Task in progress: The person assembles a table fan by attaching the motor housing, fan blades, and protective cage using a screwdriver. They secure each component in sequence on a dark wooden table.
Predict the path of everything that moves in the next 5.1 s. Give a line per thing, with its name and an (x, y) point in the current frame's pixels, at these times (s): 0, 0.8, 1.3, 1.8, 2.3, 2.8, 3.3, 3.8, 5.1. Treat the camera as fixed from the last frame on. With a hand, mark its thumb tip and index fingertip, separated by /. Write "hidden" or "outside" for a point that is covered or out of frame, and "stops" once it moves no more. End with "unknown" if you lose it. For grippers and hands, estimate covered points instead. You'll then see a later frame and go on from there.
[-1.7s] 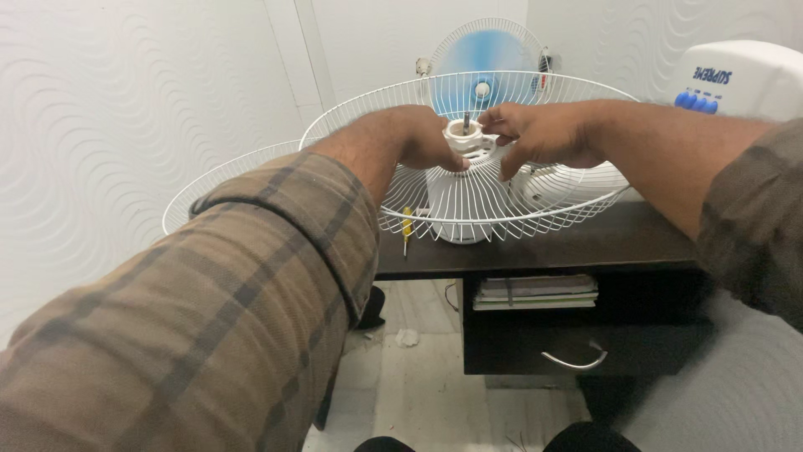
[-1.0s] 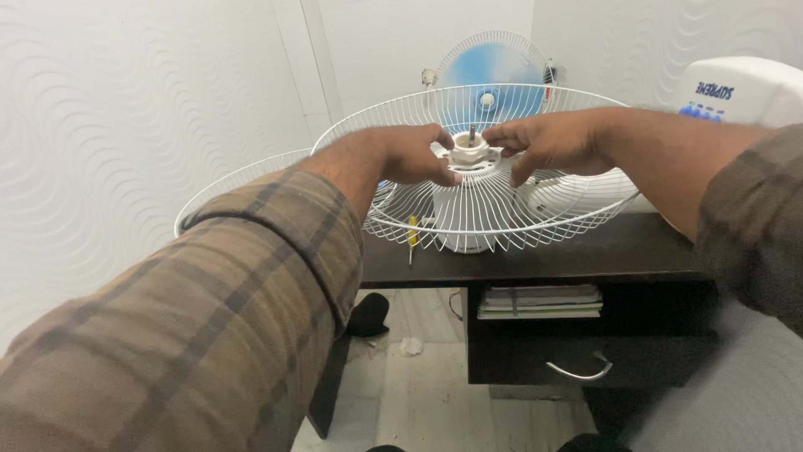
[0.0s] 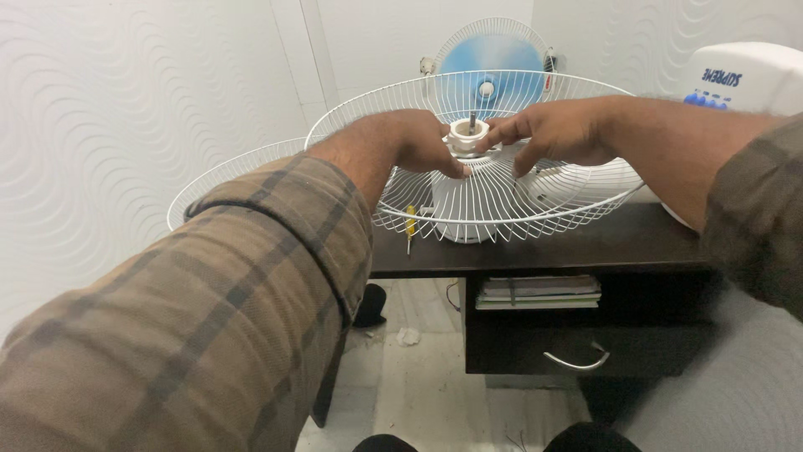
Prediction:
right hand: (510, 177)/(477, 152) (509, 175)/(491, 148) (512, 165)/(492, 135) (516, 165)/(501, 124) (505, 167)/(489, 151) (506, 169)/(482, 141) (508, 169)/(493, 120) (504, 170)/(493, 123) (508, 153)/(492, 116)

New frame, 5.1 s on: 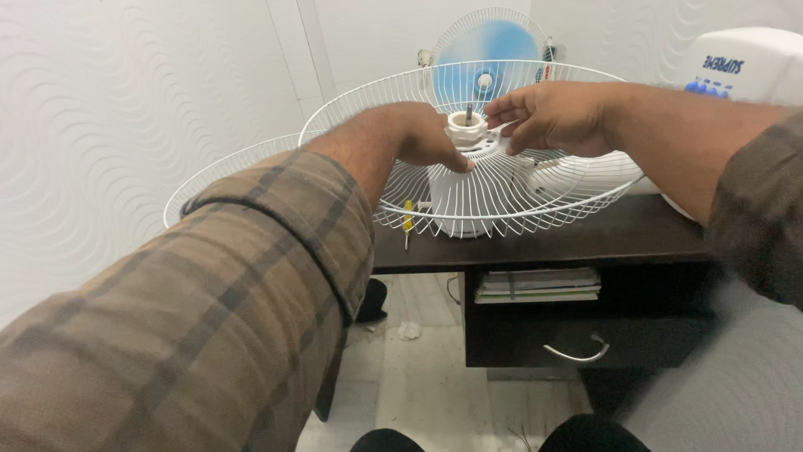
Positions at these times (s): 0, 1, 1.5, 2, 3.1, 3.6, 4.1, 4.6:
left hand: (468, 174)/(440, 147) (466, 147)/(428, 119) (456, 157)/(435, 143) (470, 184)/(430, 149) (470, 186)/(431, 118) (471, 185)/(437, 123) (472, 187)/(444, 146) (472, 188)/(445, 146)
right hand: (505, 148)/(489, 111) (498, 162)/(488, 105) (492, 153)/(488, 108) (482, 133)/(477, 105) stops

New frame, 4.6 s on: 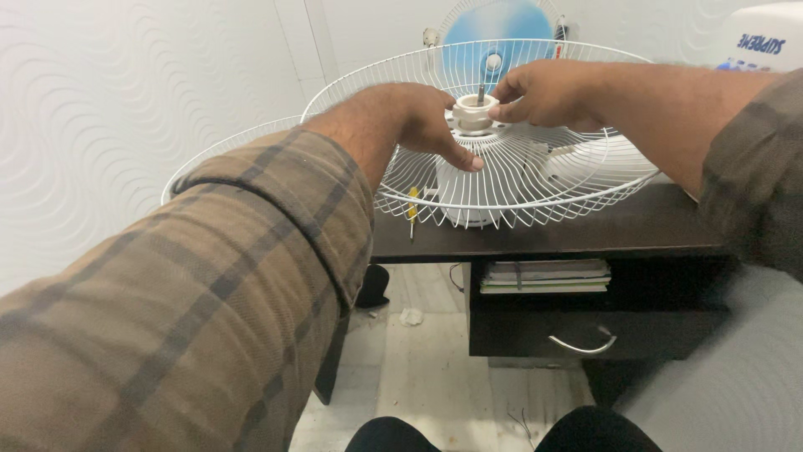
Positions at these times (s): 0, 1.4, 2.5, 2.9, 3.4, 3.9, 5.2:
left hand: (482, 174)/(454, 130) (480, 174)/(439, 138) (479, 175)/(443, 131) (483, 173)/(449, 129) (482, 172)/(451, 133) (481, 171)/(448, 133) (479, 178)/(429, 136)
right hand: (494, 116)/(498, 101) (494, 130)/(502, 87) (496, 129)/(507, 107) (490, 129)/(497, 84) (488, 129)/(496, 100) (493, 130)/(509, 121) (473, 132)/(477, 105)

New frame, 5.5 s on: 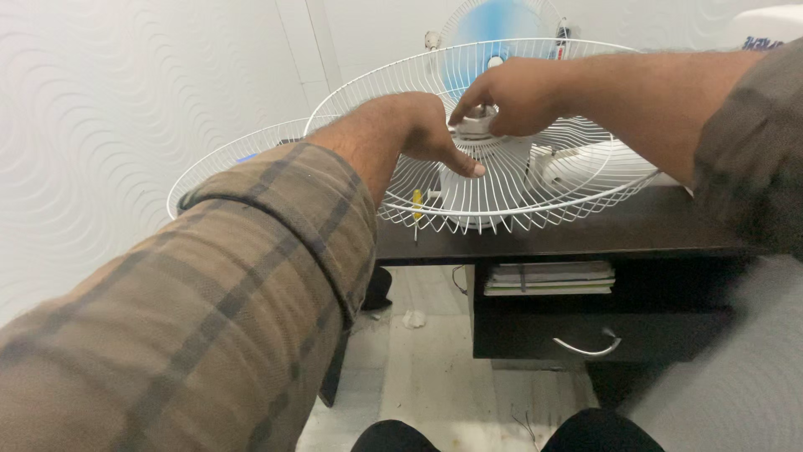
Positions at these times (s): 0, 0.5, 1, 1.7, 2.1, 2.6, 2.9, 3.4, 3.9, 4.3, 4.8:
right hand: (494, 135)/(457, 119) (486, 133)/(451, 135) (483, 134)/(446, 131) (508, 123)/(456, 115) (497, 131)/(457, 130) (496, 129)/(453, 120) (466, 120)/(453, 63) (468, 132)/(446, 94) (469, 138)/(439, 116) (467, 131)/(465, 100) (494, 130)/(455, 126)

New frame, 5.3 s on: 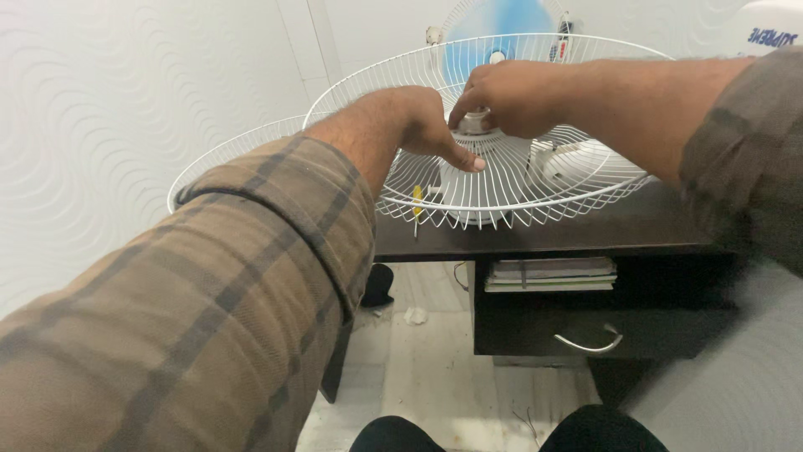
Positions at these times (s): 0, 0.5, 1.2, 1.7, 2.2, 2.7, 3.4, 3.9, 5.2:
white plastic lock nut: (474, 121) (477, 116) (475, 119) (474, 120) (471, 116) (473, 119) (468, 121) (522, 104) (522, 104)
white wire rear fan guard: (483, 131) (481, 129) (483, 129) (482, 128) (484, 127) (484, 130) (484, 131) (476, 121) (498, 120)
white table fan body with blue buttons: (606, 162) (606, 162) (606, 162) (606, 162) (606, 162) (606, 162) (606, 162) (606, 162) (633, 122)
left hand: (480, 172)/(432, 133) (480, 172)/(431, 133) (479, 173)/(432, 132) (479, 173)/(428, 132) (480, 173)/(430, 133) (479, 174)/(432, 135) (480, 175)/(431, 134) (481, 160)/(435, 105) (354, 156)/(353, 147)
right hand: (489, 126)/(456, 123) (507, 121)/(463, 123) (510, 116)/(457, 113) (491, 124)/(447, 113) (466, 133)/(459, 102) (496, 125)/(457, 113) (468, 135)/(457, 106) (509, 120)/(485, 83) (754, 89)/(762, 98)

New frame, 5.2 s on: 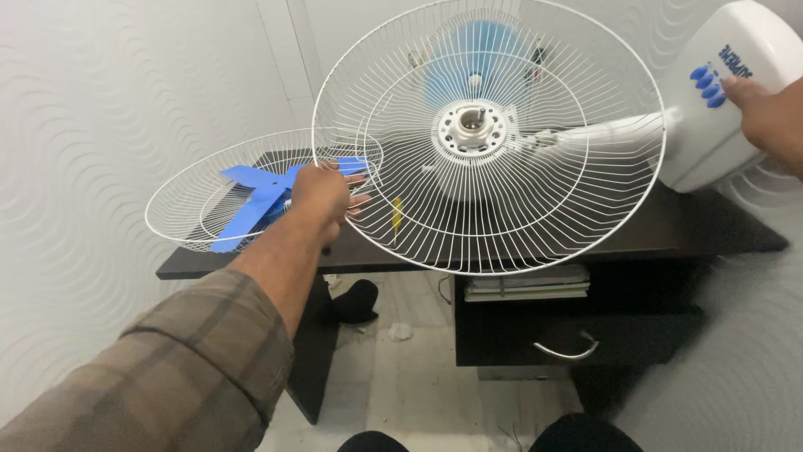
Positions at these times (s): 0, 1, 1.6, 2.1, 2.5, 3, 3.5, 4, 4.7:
white wire rear fan guard: (477, 133) (495, 125) (497, 126) stops
white table fan body with blue buttons: (609, 133) (620, 116) (626, 120) (632, 118) (621, 120) (611, 130) stops
left hand: (340, 171)/(339, 162) (373, 186)/(354, 160) (382, 201)/(366, 174) (397, 199)/(367, 175) (396, 197)/(376, 180) (397, 193)/(367, 179) (337, 200)/(330, 199) (291, 220)/(283, 234) (308, 205)/(285, 224)
right hand: (719, 99)/(728, 107) (727, 173)/(730, 185) (727, 127)/(741, 129) (719, 127)/(746, 121) (689, 109)/(737, 88) (608, 159)/(633, 131) (484, 199)/(490, 175) (404, 241)/(412, 226) (399, 235)/(413, 227)

